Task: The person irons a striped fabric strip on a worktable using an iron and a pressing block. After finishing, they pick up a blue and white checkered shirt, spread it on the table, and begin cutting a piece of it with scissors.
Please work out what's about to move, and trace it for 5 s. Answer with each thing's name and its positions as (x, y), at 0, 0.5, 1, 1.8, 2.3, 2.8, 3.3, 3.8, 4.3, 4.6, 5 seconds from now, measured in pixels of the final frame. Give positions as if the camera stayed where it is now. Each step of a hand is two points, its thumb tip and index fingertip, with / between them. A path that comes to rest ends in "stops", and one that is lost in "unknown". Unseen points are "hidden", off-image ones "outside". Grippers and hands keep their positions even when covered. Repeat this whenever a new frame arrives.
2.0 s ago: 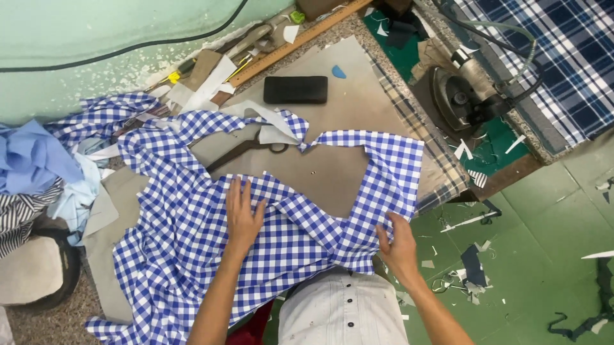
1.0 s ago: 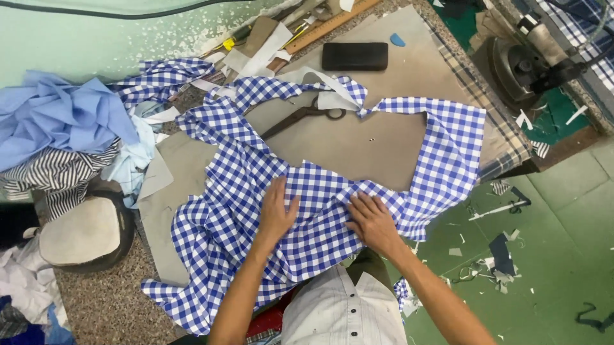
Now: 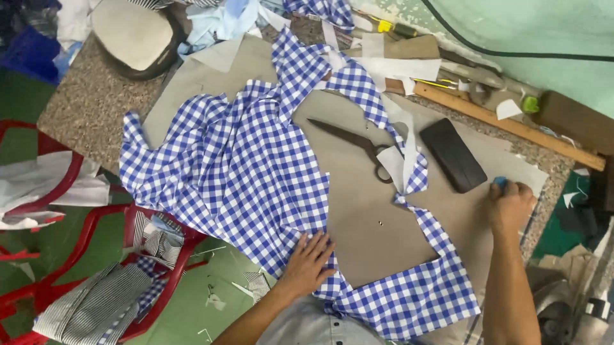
blue and white checkered fabric: (269, 182) (262, 177) (254, 175) stops
blue tailor's chalk: (500, 182) (508, 187) (296, 169) hidden hidden (312, 166) (354, 179) (401, 193) (409, 103) (416, 108) (416, 108)
left hand: (336, 268)/(333, 241) (303, 183)/(297, 150) (289, 189)/(285, 140) (286, 190)/(284, 138) (291, 186)/(299, 140) (285, 192)/(301, 142) (280, 194)/(303, 143) (301, 186)/(299, 151) (289, 216)/(286, 193) (286, 205)/(285, 184) (298, 187)/(298, 160)
right hand: (495, 185)/(509, 182) (501, 184)/(510, 188) (291, 172)/(294, 166) (301, 145)/(304, 152) (306, 159)/(306, 157) (310, 171)/(310, 167) (304, 215)/(303, 210) (403, 198)/(409, 193) (414, 107)/(414, 103) (419, 133)/(426, 123) (388, 274)/(409, 264)

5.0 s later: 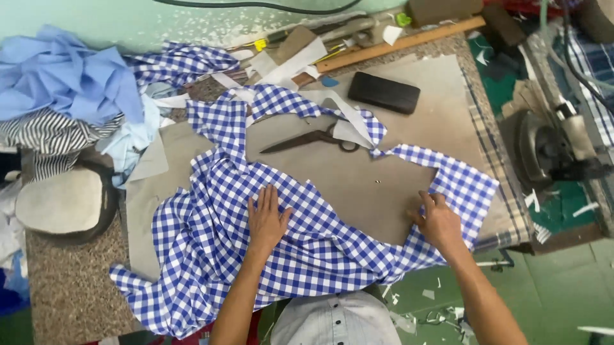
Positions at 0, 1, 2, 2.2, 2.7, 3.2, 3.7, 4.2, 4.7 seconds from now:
blue and white checkered fabric: (254, 230) (254, 230) (269, 237) (273, 233) (278, 227) (266, 234) (228, 257) (222, 272) (255, 250)
large dark scissors: (315, 137) (298, 146) (426, 230) (428, 232) (441, 201) (448, 159) (430, 152) stops
left hand: (293, 208)/(276, 189) (315, 222)/(308, 210) (428, 245)/(424, 225) (406, 217)/(400, 199) (405, 174)/(419, 153) (332, 232)/(335, 228) (253, 333)/(256, 333) outside (218, 249)/(196, 248)
right hand: (413, 213)/(421, 193) (301, 144)/(299, 140) (407, 254)/(402, 243) (422, 248)/(402, 257) (430, 221)/(421, 226) (446, 191)/(446, 173) (318, 217)/(304, 197) (342, 187)/(329, 174) (418, 194)/(410, 167)

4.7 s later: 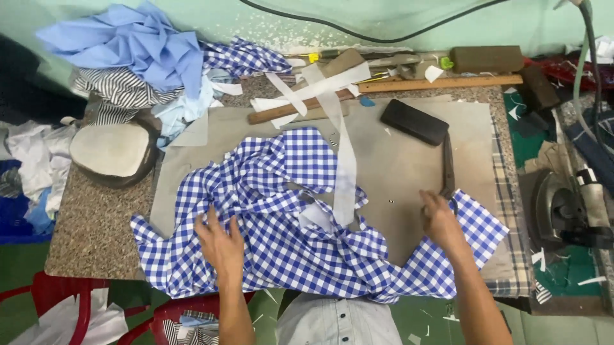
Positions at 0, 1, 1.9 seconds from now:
blue and white checkered fabric: (269, 220) (292, 211) (292, 211)
large dark scissors: (449, 182) (377, 241) (363, 229)
long white interfacing strip: (345, 163) (323, 153) (311, 54)
left hand: (233, 217)/(216, 209) (318, 174)/(312, 186) (320, 80)/(291, 61)
right hand: (426, 217)/(424, 191) (386, 263)/(374, 263) (365, 243)/(353, 254)

